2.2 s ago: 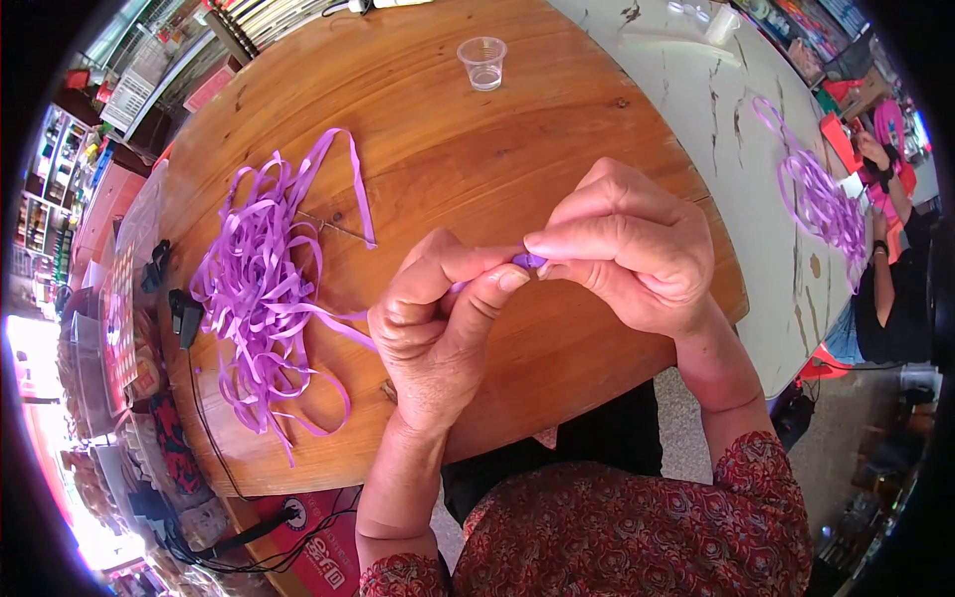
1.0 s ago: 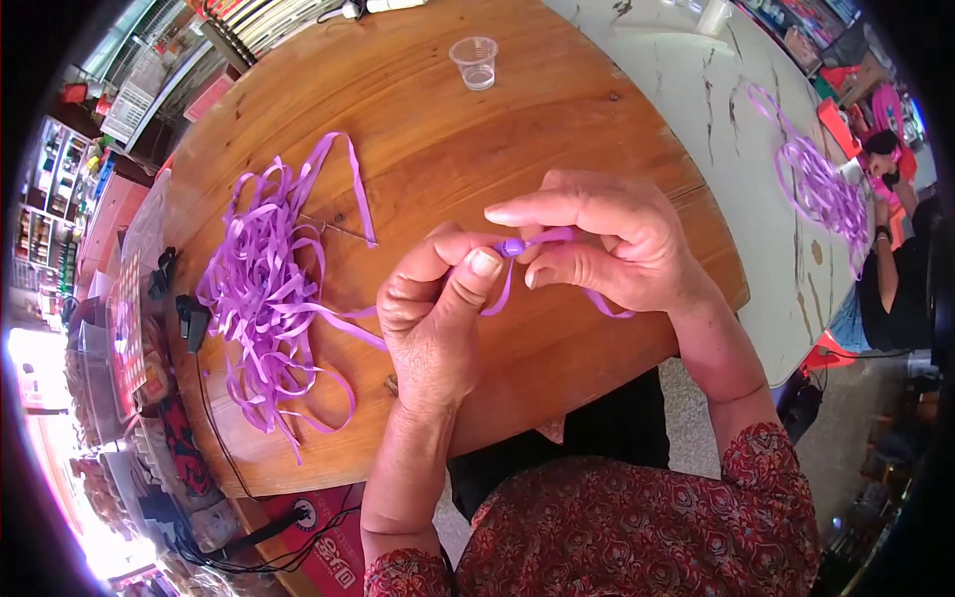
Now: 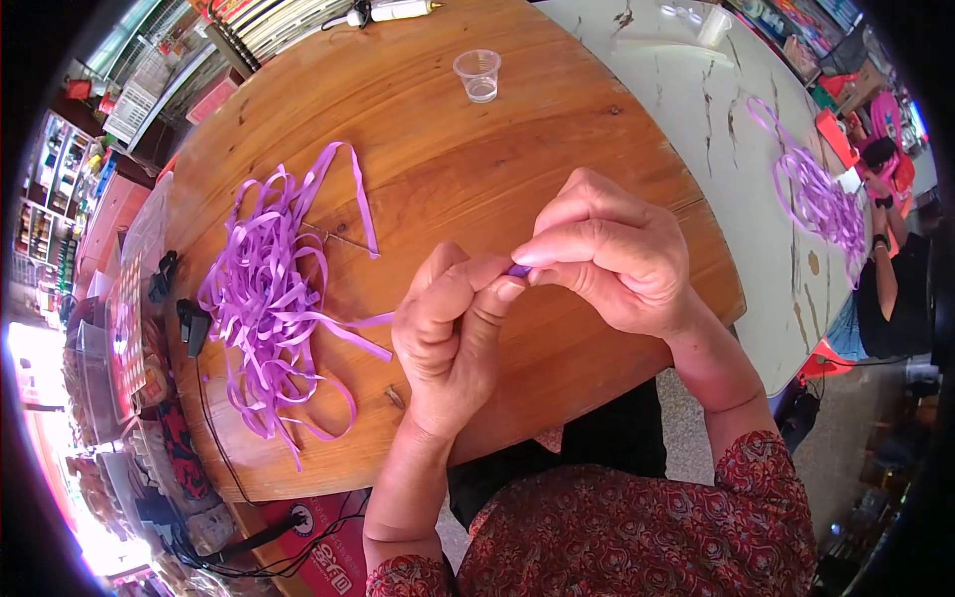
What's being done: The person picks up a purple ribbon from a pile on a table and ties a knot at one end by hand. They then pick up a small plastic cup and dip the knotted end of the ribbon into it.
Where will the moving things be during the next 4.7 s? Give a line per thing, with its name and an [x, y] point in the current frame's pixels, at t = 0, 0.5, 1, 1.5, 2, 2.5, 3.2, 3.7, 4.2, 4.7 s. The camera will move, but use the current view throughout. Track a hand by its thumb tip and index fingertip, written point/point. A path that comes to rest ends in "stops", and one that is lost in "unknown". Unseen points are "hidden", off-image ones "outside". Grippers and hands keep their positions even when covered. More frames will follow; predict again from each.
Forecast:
purple ribbon: [518, 270] [520, 270] [539, 297] [524, 272] [594, 199] [829, 149] hidden hidden hidden hidden
purple ribbon: [340, 145] [340, 145] [340, 145] [340, 145] [340, 145] [340, 145] [340, 145] [337, 165] [407, 20] [583, 151]
left hand: [519, 280]/[515, 264] [511, 281]/[521, 273] [539, 304]/[538, 292] [507, 275]/[528, 283] [464, 248]/[464, 212] [498, 257]/[496, 233] [567, 281]/[570, 257] [615, 284]/[609, 248] [591, 293]/[590, 288] [498, 248]/[486, 217]
right hand: [529, 283]/[528, 251] [537, 286]/[527, 246] [540, 307]/[547, 279] [540, 302]/[530, 249] [606, 211]/[607, 189] [862, 167]/[870, 152] [425, 267]/[416, 255] [338, 157]/[336, 152] [414, 18]/[403, 31] [610, 146]/[587, 149]

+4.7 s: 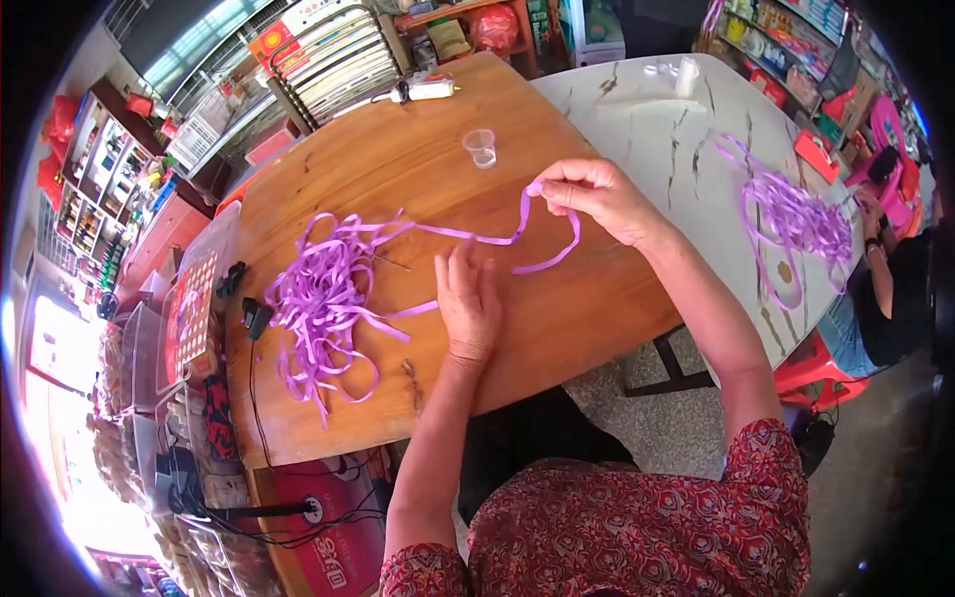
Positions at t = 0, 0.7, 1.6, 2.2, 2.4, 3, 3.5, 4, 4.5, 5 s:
purple ribbon: [528, 194] [508, 258] [511, 263] [484, 230] [487, 231] [483, 253] [494, 265] [479, 241] [482, 252] [452, 250]
left hand: [485, 266]/[475, 244] [509, 281]/[512, 271] [508, 265]/[502, 229] [483, 233]/[492, 224] [477, 241]/[482, 240] [470, 260]/[471, 260] [481, 259]/[479, 253] [481, 259]/[478, 250] [481, 261]/[481, 257] [486, 268]/[487, 266]
right hand: [543, 188]/[532, 193] [530, 260]/[517, 261] [531, 237]/[518, 228] [502, 231]/[482, 218] [501, 228]/[481, 214] [509, 261]/[490, 237] [504, 269]/[496, 264] [497, 256]/[478, 237] [492, 261]/[482, 246] [505, 273]/[486, 259]

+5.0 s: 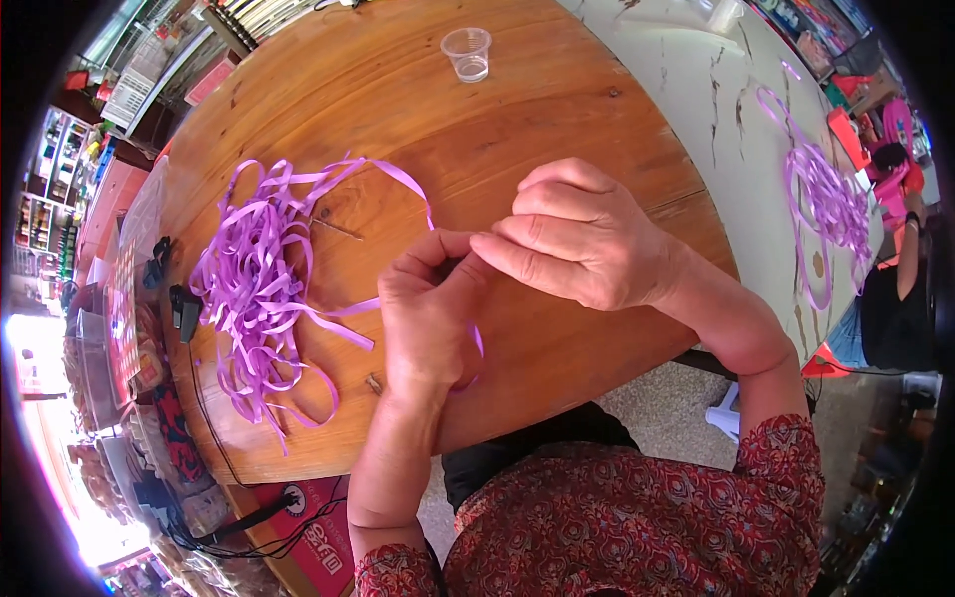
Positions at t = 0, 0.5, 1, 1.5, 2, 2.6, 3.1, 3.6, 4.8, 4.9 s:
purple ribbon: [431, 221] [484, 235] [485, 235] [479, 240] [494, 248] [487, 257] [486, 251] [493, 247] stops
left hand: [487, 247]/[488, 243] [485, 241]/[484, 235] [483, 252]/[477, 235] [468, 251]/[469, 240] [483, 257]/[482, 249] [455, 245]/[476, 248] [453, 245]/[481, 241] [484, 256]/[487, 239] [478, 251]/[480, 253] [480, 251]/[482, 254]
right hand: [520, 260]/[492, 241] [517, 243]/[517, 212] [510, 231]/[506, 236] [501, 244]/[496, 223] [512, 250]/[519, 236] [503, 266]/[500, 241] [508, 253]/[502, 235] [513, 248]/[511, 235] [522, 231]/[513, 212] [516, 250]/[507, 225]

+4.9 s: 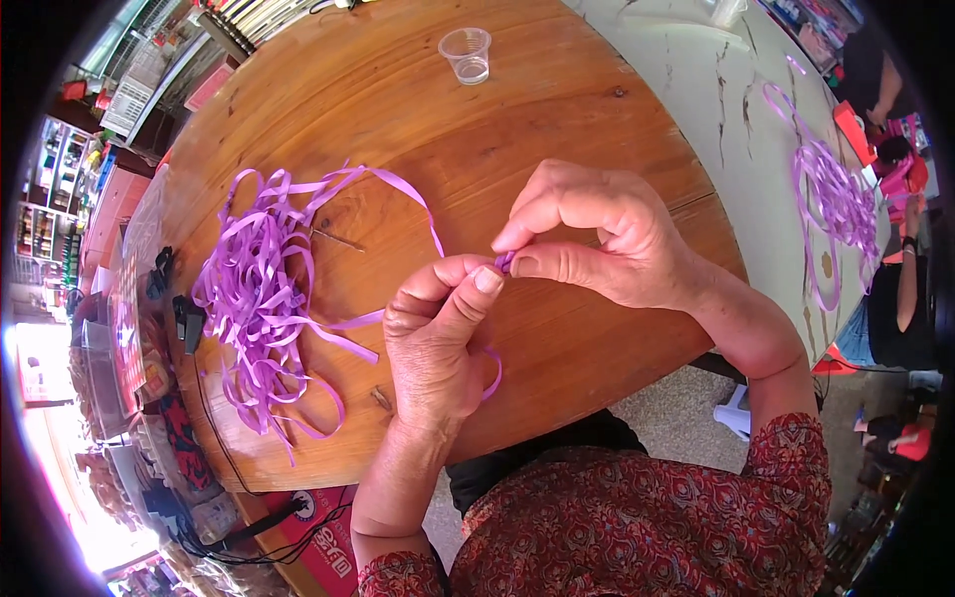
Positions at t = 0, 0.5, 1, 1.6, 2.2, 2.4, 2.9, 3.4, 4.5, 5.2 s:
purple ribbon: [503, 263] [503, 260] [505, 263] [505, 265] [497, 269] [500, 265] [486, 252] [403, 187] [509, 176] [492, 179]
left hand: [485, 265]/[486, 267] [485, 273]/[484, 267] [485, 274]/[485, 267] [482, 270]/[486, 269] [485, 271]/[489, 270] [481, 268]/[480, 267] [452, 265]/[454, 266] [382, 168]/[406, 171] [454, 196]/[458, 203] [453, 212]/[450, 187]
right hand: [521, 264]/[512, 239] [525, 248]/[524, 236] [523, 262]/[515, 243] [524, 256]/[527, 246] [517, 299]/[500, 256] [529, 270]/[525, 248] [519, 265]/[493, 209] [548, 342]/[502, 281] [569, 175]/[557, 137] [551, 177]/[541, 162]

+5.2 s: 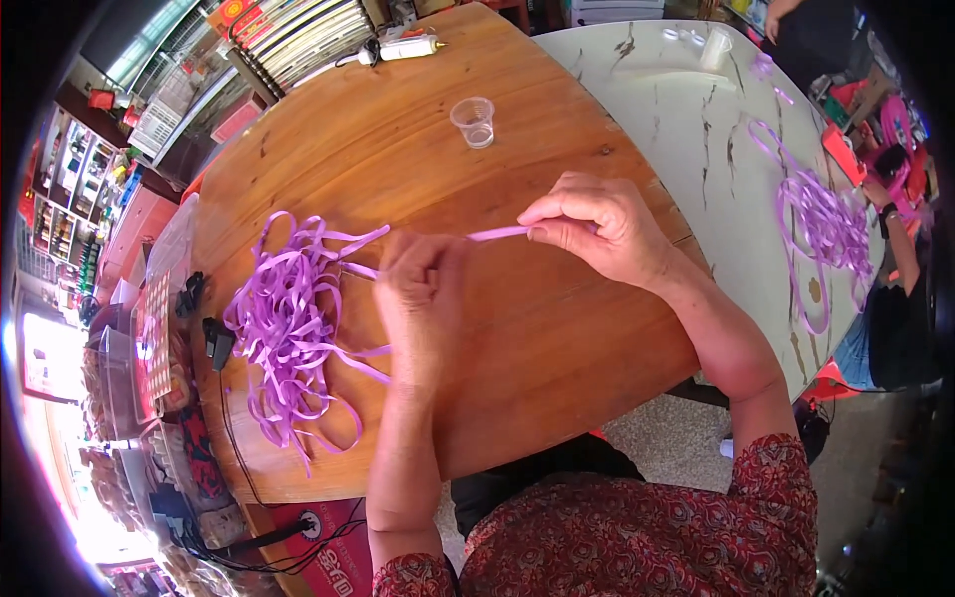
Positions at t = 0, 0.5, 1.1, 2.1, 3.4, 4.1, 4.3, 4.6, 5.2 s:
purple ribbon: [492, 234] [518, 240] [519, 246] [513, 268] [493, 249] [503, 249] stops
left hand: [461, 261]/[459, 240] [501, 260]/[499, 239] [513, 253]/[523, 251] [496, 266]/[491, 251] [483, 257]/[486, 262] [501, 259]/[506, 257] [494, 257]/[499, 251] [498, 261]/[502, 250] [506, 258]/[504, 250]
right hand: [539, 233]/[530, 220] [534, 238]/[522, 225] [531, 245]/[519, 224] [531, 273]/[527, 267] [505, 264]/[508, 247] [526, 248]/[508, 239] [530, 253]/[516, 232] [530, 246]/[511, 230] [519, 241]/[504, 217]

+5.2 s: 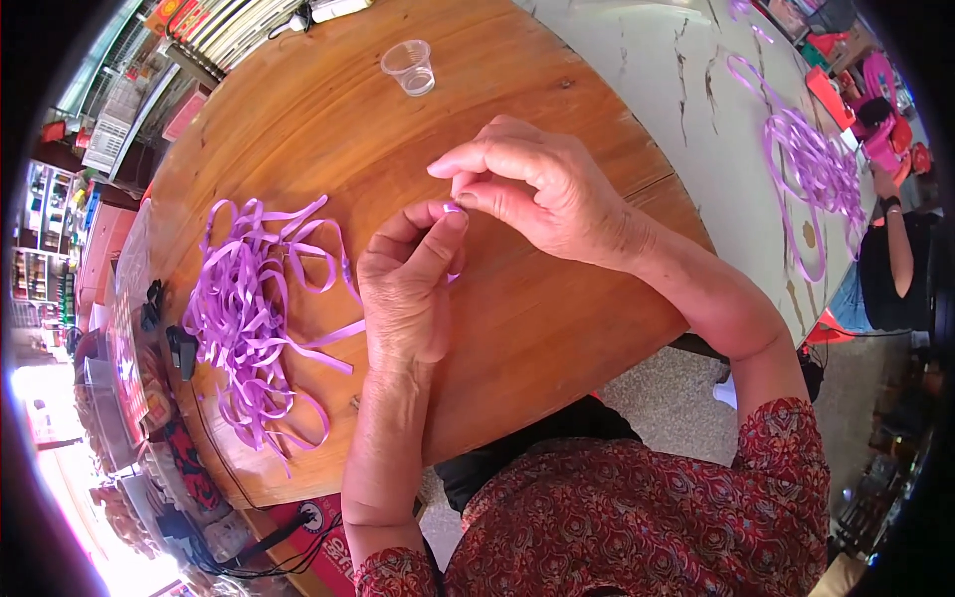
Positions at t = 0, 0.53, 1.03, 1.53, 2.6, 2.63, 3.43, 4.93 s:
purple ribbon: [452, 209] [450, 205] [451, 208] [462, 189] [451, 218] [453, 219] [463, 175] [348, 280]
left hand: [452, 216]/[450, 206] [452, 217]/[447, 208] [460, 217]/[453, 211] [457, 215]/[458, 201] [412, 215]/[403, 212] [414, 214]/[404, 211] [457, 218]/[449, 208] [459, 216]/[463, 210]
right hand: [465, 194]/[441, 168] [477, 200]/[484, 191] [474, 202]/[475, 192] [486, 169]/[480, 171] [488, 235]/[482, 223] [487, 238]/[482, 228] [507, 166]/[441, 149] [489, 219]/[446, 201]

